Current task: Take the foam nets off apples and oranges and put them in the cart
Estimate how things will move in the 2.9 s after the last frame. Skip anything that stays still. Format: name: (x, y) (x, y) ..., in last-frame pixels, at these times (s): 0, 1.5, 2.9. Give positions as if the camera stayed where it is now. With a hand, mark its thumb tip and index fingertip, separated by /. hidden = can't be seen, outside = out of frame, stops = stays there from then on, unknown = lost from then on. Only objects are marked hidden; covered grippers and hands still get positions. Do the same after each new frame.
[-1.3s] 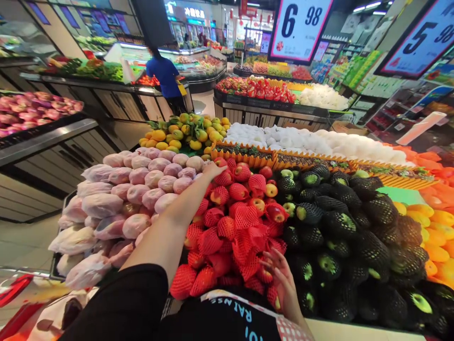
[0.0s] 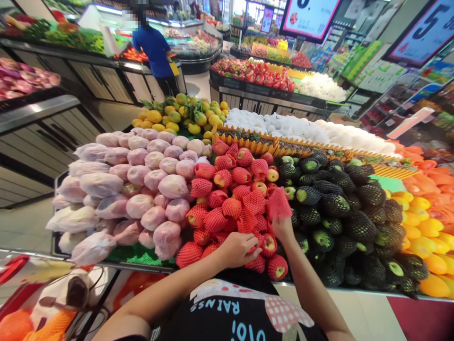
red foam net: (279, 204) (245, 235) (257, 276)
right hand: (273, 211)/(272, 197) (261, 263)/(258, 250) (267, 256)/(265, 256)

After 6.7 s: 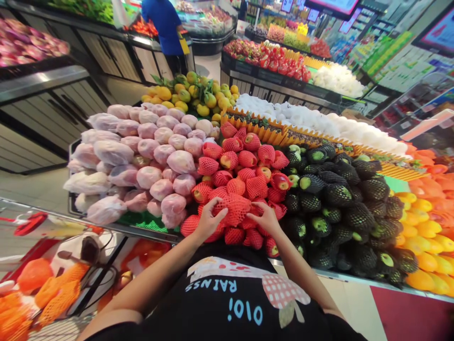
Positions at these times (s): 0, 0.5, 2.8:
red foam net: (234, 208) (241, 237) (243, 222)
red apple: hidden (239, 208) (244, 220)
left hand: (227, 208)/(224, 206) (241, 224)/(242, 224) unknown
right hand: (247, 215)/(248, 205) (249, 226)/(245, 223) (248, 240)/(249, 201)

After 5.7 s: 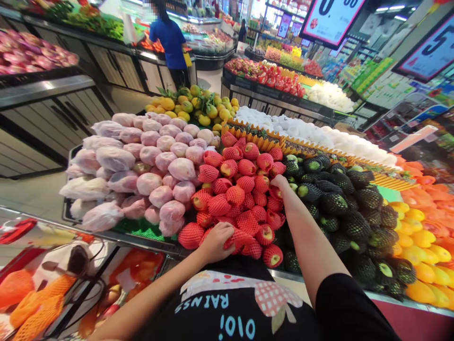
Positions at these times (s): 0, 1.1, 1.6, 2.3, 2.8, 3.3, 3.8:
red apple: (278, 169) (277, 169) (279, 173) (260, 194) (243, 213) (246, 215) hidden
red foam net: hidden hidden hidden hidden (239, 238) (249, 250) (251, 221)
left hand: (231, 242)/(232, 241) (232, 255)/(234, 255) (234, 255)/(237, 255) (232, 244)/(237, 239) (241, 245)/(245, 224) (253, 235)/(251, 234) (244, 209)/(241, 214)
right hand: (269, 184)/(275, 181) (272, 178)/(275, 177) (275, 176)/(284, 176) unknown

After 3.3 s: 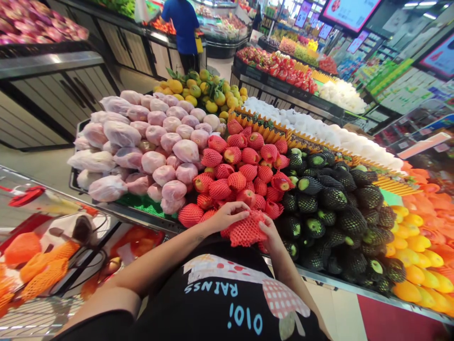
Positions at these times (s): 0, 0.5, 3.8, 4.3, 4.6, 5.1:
red foam net: (246, 229) (250, 206) (279, 161) stops
red foam net: hidden hidden hidden (249, 200) (238, 211) (265, 215)
left hand: (252, 217)/(249, 217) (244, 195)/(241, 200) (239, 213)/(250, 210) (242, 200)/(237, 196) (237, 208)/(239, 206) (253, 204)/(252, 206)
right hand: (259, 222)/(254, 215) (257, 196)/(257, 196) (272, 167)/(276, 166) (254, 178)/(245, 191) (239, 209)/(239, 202) (270, 204)/(269, 208)

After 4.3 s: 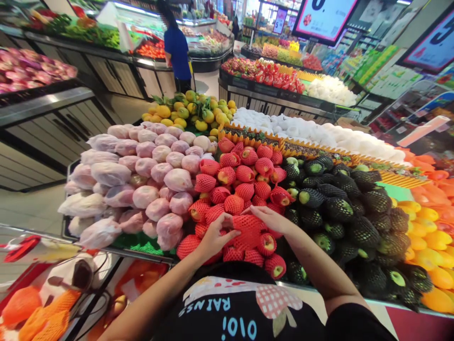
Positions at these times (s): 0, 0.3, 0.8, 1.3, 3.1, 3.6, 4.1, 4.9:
red foam net: (247, 230) (238, 242) (267, 243) (271, 249) (268, 236) (273, 232) (268, 242) (253, 271)
red apple: hidden hidden hidden hidden hidden hidden (264, 165) (253, 237)
left hand: (239, 230)/(234, 225) (237, 237)/(238, 235) (252, 231)/(251, 234) (249, 181)/(243, 167) (268, 163)/(266, 159) unknown
right hand: (248, 208)/(242, 219) (237, 242)/(237, 231) (270, 230)/(270, 233) (270, 236)/(270, 236) (276, 230)/(275, 235) (283, 233)/(281, 236) (278, 242)/(276, 243) (251, 260)/(255, 258)

